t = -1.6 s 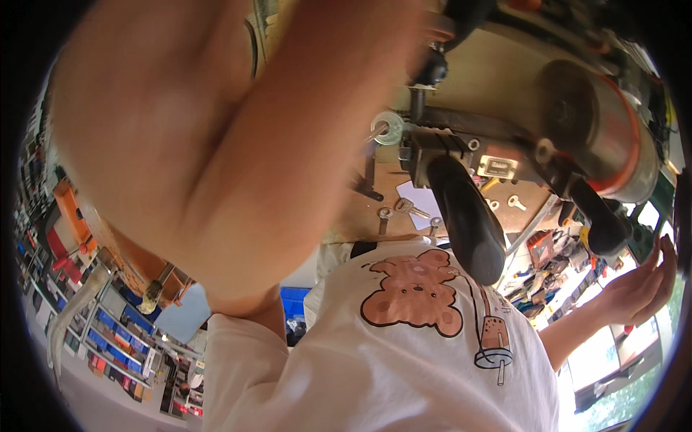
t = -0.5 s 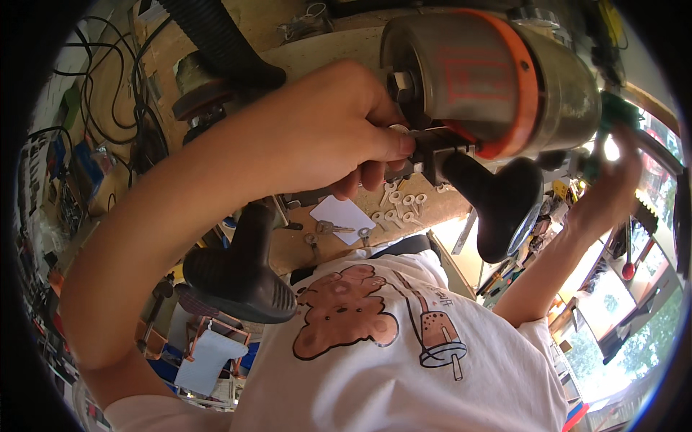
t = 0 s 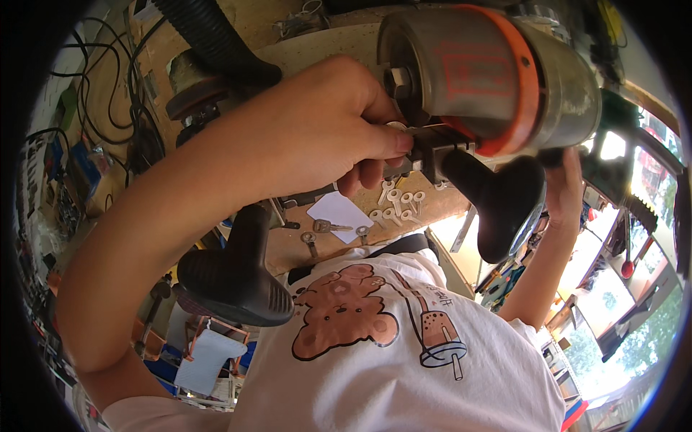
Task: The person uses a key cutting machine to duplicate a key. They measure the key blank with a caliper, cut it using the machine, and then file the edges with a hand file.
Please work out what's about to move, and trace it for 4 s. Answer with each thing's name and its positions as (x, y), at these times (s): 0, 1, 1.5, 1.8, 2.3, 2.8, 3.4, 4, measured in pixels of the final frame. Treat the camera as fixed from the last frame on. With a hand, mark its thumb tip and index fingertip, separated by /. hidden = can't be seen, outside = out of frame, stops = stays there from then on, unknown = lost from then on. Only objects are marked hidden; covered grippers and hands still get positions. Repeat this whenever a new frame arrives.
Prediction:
key machine sliding carriage: (314, 192) (314, 192) (314, 192) (336, 173) (341, 170) (341, 170) (334, 167) (329, 168)
black T-shaped clamp handle: (504, 200) (493, 207) (493, 218) stops
black T-shaped clamp handle: (236, 278) (236, 278) (236, 278) (261, 278) (248, 280) (230, 271) (272, 272) (282, 261)
left hand: (412, 145)/(386, 168) (397, 157)/(381, 159) (236, 348)/(181, 193) (295, 381)/(234, 277) (295, 375)/(228, 271) (262, 389)/(134, 223) (288, 297)/(81, 199) (272, 276)/(86, 143)
right hand: (570, 146)/(555, 123) (430, 212)/(512, 164) (596, 205)/(583, 186) (390, 186)/(389, 176) (372, 210)/(365, 182) (599, 193)/(600, 174) (576, 150)/(557, 127) (591, 151)/(572, 131)

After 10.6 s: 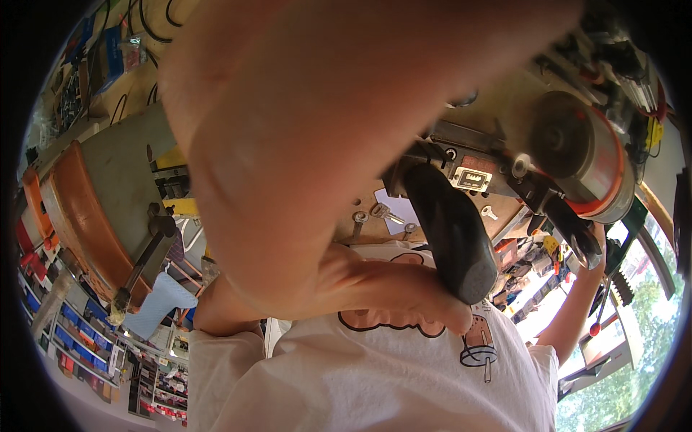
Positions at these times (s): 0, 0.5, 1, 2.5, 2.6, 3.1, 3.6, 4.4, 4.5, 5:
key machine sliding carriage: hidden hidden (498, 170) (492, 160) (500, 165) (497, 173) (492, 183) (510, 185) (512, 185) (497, 178)
black T-shaped clamp handle: hidden hidden (468, 241) (409, 249) (418, 245) (411, 247) (411, 274) (431, 253) (437, 249) (426, 252)
right hand: (594, 216)/(581, 202) (595, 204)/(581, 197) (595, 208)/(584, 192) (591, 183)/(576, 179) (590, 182)/(576, 177) (591, 200)/(575, 190) (573, 208)/(580, 199) (586, 218)/(588, 194) (586, 228)/(590, 200) (590, 205)/(580, 191)

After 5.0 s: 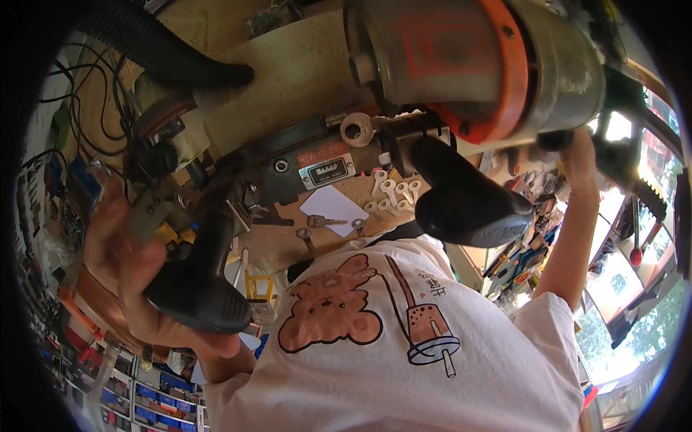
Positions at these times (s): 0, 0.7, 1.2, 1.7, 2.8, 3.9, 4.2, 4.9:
key machine sliding carriage: (309, 167) (298, 174) (295, 175) (288, 178) (279, 180) (300, 163) (289, 184) (289, 184)
black T-shaped clamp handle: (465, 203) (465, 203) (465, 203) (465, 203) (465, 203) (465, 203) (410, 285) (405, 277)
black T-shaped clamp handle: (200, 288) (190, 297) (184, 292) (183, 295) (173, 291) (276, 293) (293, 316) (293, 316)
left hand: (242, 363)/(138, 226) (218, 365)/(131, 239) (223, 373)/(130, 237) (223, 375)/(129, 247) (204, 363)/(126, 246) (298, 303)/(273, 303) (333, 238)/(312, 230) (328, 333)/(316, 337)
right hand: (571, 110)/(555, 98) (566, 111)/(552, 102) (567, 113)/(551, 102) (572, 113)/(555, 101) (566, 105)/(548, 102) (388, 190)/(391, 163) (456, 284)/(417, 223) (407, 301)/(437, 273)

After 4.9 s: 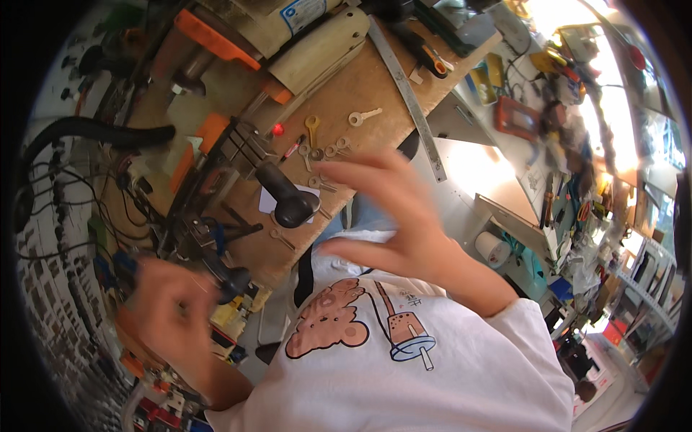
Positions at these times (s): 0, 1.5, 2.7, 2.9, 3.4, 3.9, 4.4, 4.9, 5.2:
silver round-head key blank: (281, 238) (286, 244) (237, 141) (243, 143) (251, 139) (253, 136) (255, 135) (253, 138) (242, 139)
key machine sliding carriage: (213, 181) (213, 181) (213, 181) (213, 181) (213, 181) (213, 181) (213, 181) (213, 181) (234, 156)
black T-shaped clamp handle: (292, 203) (292, 203) (297, 197) (294, 198) (297, 203) (298, 197) (300, 193) stops
left hand: (230, 276)/(220, 280) (278, 239)/(268, 234) (221, 164)/(230, 136) (232, 162)/(233, 141) (233, 165)/(235, 146) (233, 162)/(236, 142) (233, 163)/(237, 142) (231, 164)/(235, 140) (205, 182)/(200, 157)
right hand: (331, 239)/(326, 186) (370, 233)/(361, 226) (325, 208)/(317, 184) (323, 211)/(313, 186) (309, 227)/(311, 173) (310, 214)/(310, 180) (300, 202)/(305, 179) (303, 199)/(305, 174) (299, 192)/(303, 167)

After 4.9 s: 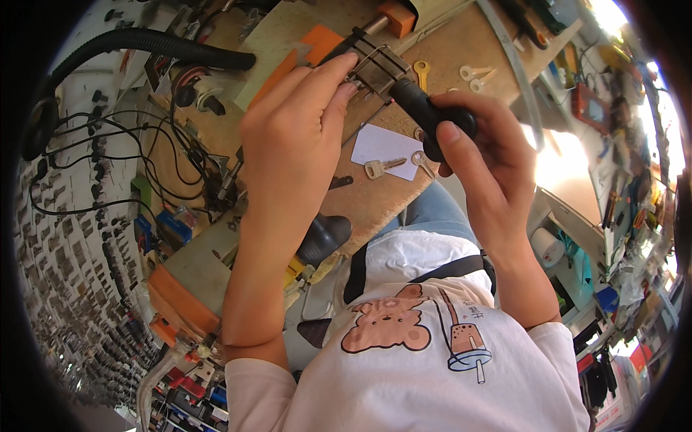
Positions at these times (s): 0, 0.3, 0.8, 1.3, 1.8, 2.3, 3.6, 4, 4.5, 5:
silver round-head key blank: (357, 71) (341, 72) stops
key machine sliding carriage: (348, 59) (333, 88) (276, 95) (279, 99) (249, 89) (273, 65) (253, 48) (234, 55) (228, 59) (237, 45)
black T-shaped clamp handle: (441, 122) (440, 121) (402, 59) (406, 64) stops
black T-shaped clamp handle: (323, 237) (323, 237) (323, 237) (259, 230) (272, 192) (228, 188) (197, 156) (193, 150) (189, 139) (176, 137)
left hand: (339, 86)/(349, 57) (306, 99)/(304, 67) (184, 194)/(201, 162) (228, 255)/(208, 219) (239, 217)/(198, 190) (187, 217)/(181, 181) (157, 190)/(173, 161) (163, 182)/(173, 163) (173, 180)/(178, 152) (119, 132)/(159, 118)
right hand: (439, 132)/(440, 106) (440, 121)/(437, 97) (387, 71)/(379, 31) outside outside outside outside outside outside unknown

